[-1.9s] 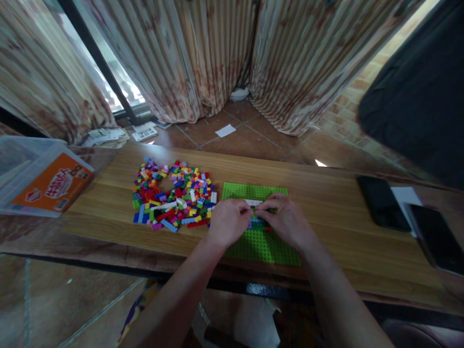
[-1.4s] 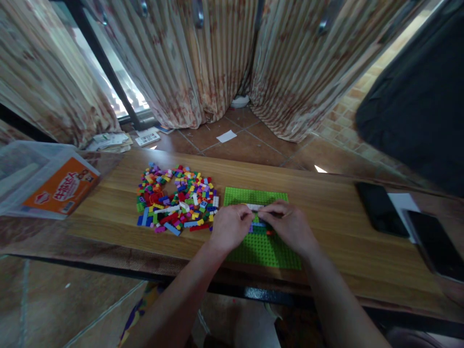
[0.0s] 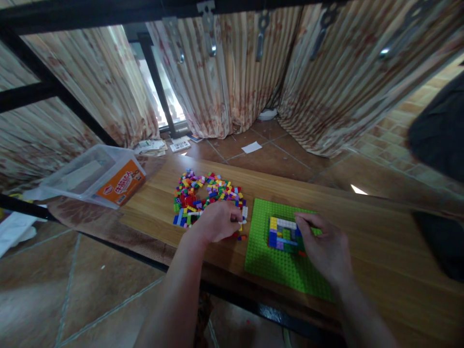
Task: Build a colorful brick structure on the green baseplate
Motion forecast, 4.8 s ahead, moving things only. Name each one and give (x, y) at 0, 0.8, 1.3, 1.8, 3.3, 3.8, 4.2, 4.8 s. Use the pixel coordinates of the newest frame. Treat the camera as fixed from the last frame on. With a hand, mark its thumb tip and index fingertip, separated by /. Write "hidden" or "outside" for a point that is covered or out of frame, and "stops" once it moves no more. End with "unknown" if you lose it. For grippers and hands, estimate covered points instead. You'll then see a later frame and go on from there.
left hand: (236, 224)/(241, 225) (242, 224)/(244, 228) (278, 224)/(287, 226) (285, 225)/(289, 214) (280, 229)/(280, 243) (280, 229)/(282, 243) (280, 229)/(282, 242) (259, 205)/(265, 206)
right hand: (299, 219)/(294, 218) (309, 216)/(302, 215) (292, 225)/(284, 220) (293, 227)/(285, 228) (293, 221)/(292, 220) (291, 220)/(289, 220) (287, 219)/(287, 220) (313, 211)/(305, 214)

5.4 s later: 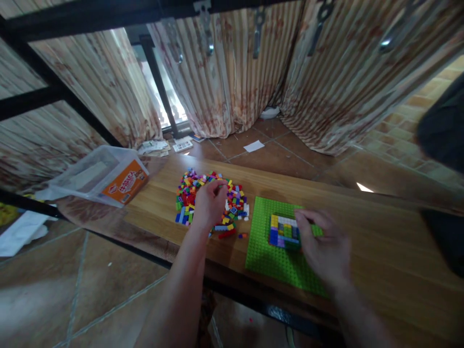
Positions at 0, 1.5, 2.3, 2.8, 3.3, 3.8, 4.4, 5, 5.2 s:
light blue brick: hidden hidden hidden hidden hidden (252, 205) (272, 210) (272, 213) (271, 214)
handful of purple, red and white bricks: hidden hidden hidden hidden (224, 194) (245, 204) (255, 212) stops
left hand: (225, 187)/(229, 185) (224, 207)/(227, 203) (220, 206)/(223, 203) (236, 197)/(246, 186) (227, 197)/(233, 194) (249, 199)/(253, 198) (264, 204)/(267, 210) (271, 219)/(271, 216) (271, 218)/(270, 219)
right hand: (298, 217)/(292, 216) (257, 228)/(250, 227) (263, 225)/(257, 224) (266, 225)/(259, 224) (269, 226)/(262, 226) (265, 224)/(261, 217) (273, 215)/(271, 212) (270, 218)/(269, 211) (270, 218)/(268, 213)

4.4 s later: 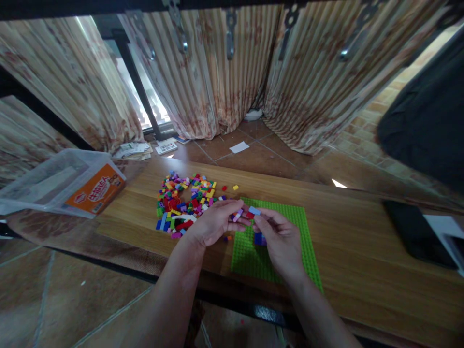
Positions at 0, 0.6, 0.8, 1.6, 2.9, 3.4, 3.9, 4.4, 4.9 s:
light blue brick: (254, 211) (255, 214) (254, 215) (260, 211) (281, 210) (276, 217) (275, 221) (277, 221) (278, 228)
handful of purple, red and white bricks: (239, 215) (241, 211) (241, 212) (241, 210) (215, 202) hidden hidden hidden hidden
left hand: (247, 206)/(250, 211) (254, 220)/(254, 217) (254, 219)/(254, 220) (250, 217)/(252, 217) (217, 203)/(224, 203) (217, 197)/(224, 201) (221, 196)/(223, 208) (221, 198)/(220, 210) (221, 198)/(219, 211)
right hand: (256, 216)/(254, 213) (253, 219)/(252, 212) (253, 219)/(251, 214) (266, 210)/(260, 210) (282, 212)/(278, 209) (276, 217)/(276, 214) (279, 222)/(274, 222) (280, 221)/(277, 222) (278, 234)/(276, 227)

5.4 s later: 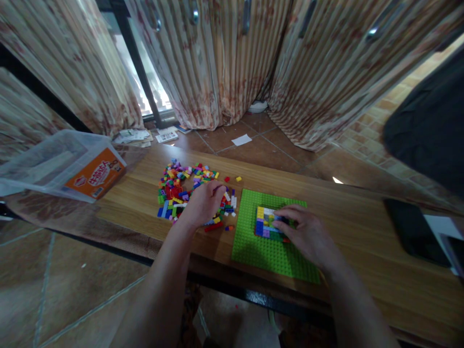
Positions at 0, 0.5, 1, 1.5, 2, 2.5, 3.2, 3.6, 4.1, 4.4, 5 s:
handful of purple, red and white bricks: hidden hidden hidden hidden hidden hidden hidden (247, 205) (253, 205) (256, 208) (234, 203)
left hand: (224, 188)/(223, 200) (224, 188)/(222, 200) (224, 188)/(222, 200) (226, 189)/(225, 200) (226, 190)/(226, 200) (226, 189)/(225, 201) (235, 191)/(236, 202) (243, 190)/(255, 196) (249, 195)/(260, 196) (249, 194)/(263, 199) (240, 196)/(245, 192)
right hand: (274, 221)/(271, 217) (276, 222)/(272, 217) (277, 222)/(272, 220) (278, 221)/(273, 222) (278, 221)/(273, 219) (287, 215)/(285, 208) (280, 219)/(280, 216) (282, 215)/(282, 212) (271, 211)/(265, 208) (269, 210)/(262, 207) (262, 213)/(256, 212)

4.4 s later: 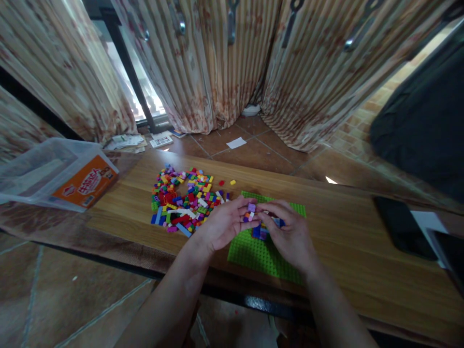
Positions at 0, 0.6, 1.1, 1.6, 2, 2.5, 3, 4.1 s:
handful of purple, red and white bricks: (250, 212) (229, 207) hidden hidden hidden hidden hidden hidden
small yellow brick: hidden hidden (213, 224) (213, 224) (218, 217) (272, 218) (276, 229) (273, 228)
left hand: (243, 198)/(257, 202) (234, 200)/(239, 196) (208, 201)/(219, 200) (205, 205)/(219, 204) (206, 207)/(221, 208) (209, 211)/(223, 213) (211, 207)/(223, 207) (212, 206)/(222, 206)
right hand: (263, 213)/(256, 210) (257, 216)/(251, 215) (226, 235)/(222, 233) (210, 227)/(212, 225) (215, 221)/(214, 219) (273, 221)/(266, 217) (278, 231)/(273, 230) (277, 232)/(272, 232)

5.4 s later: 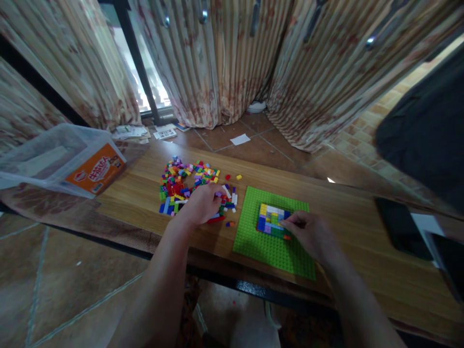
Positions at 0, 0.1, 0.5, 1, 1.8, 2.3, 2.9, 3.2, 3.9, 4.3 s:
red brick: hidden hidden hidden hidden hidden (208, 185) (269, 214) stops
left hand: (218, 197)/(227, 198) (217, 198)/(227, 197) (216, 198)/(226, 198) (197, 189)/(208, 184) (192, 192)/(195, 184) (211, 189)/(216, 183) (267, 217)/(278, 203) (266, 216)/(278, 205) (264, 218)/(272, 200) (261, 215)/(269, 199)
right hand: (280, 220)/(286, 228) (280, 219)/(285, 226) (281, 210)/(280, 216) (267, 215)/(266, 217) (263, 218)/(262, 218) (296, 203)/(294, 206) (292, 204)/(290, 209) (291, 204)/(289, 210) (274, 216)/(269, 213) (269, 218)/(267, 215)

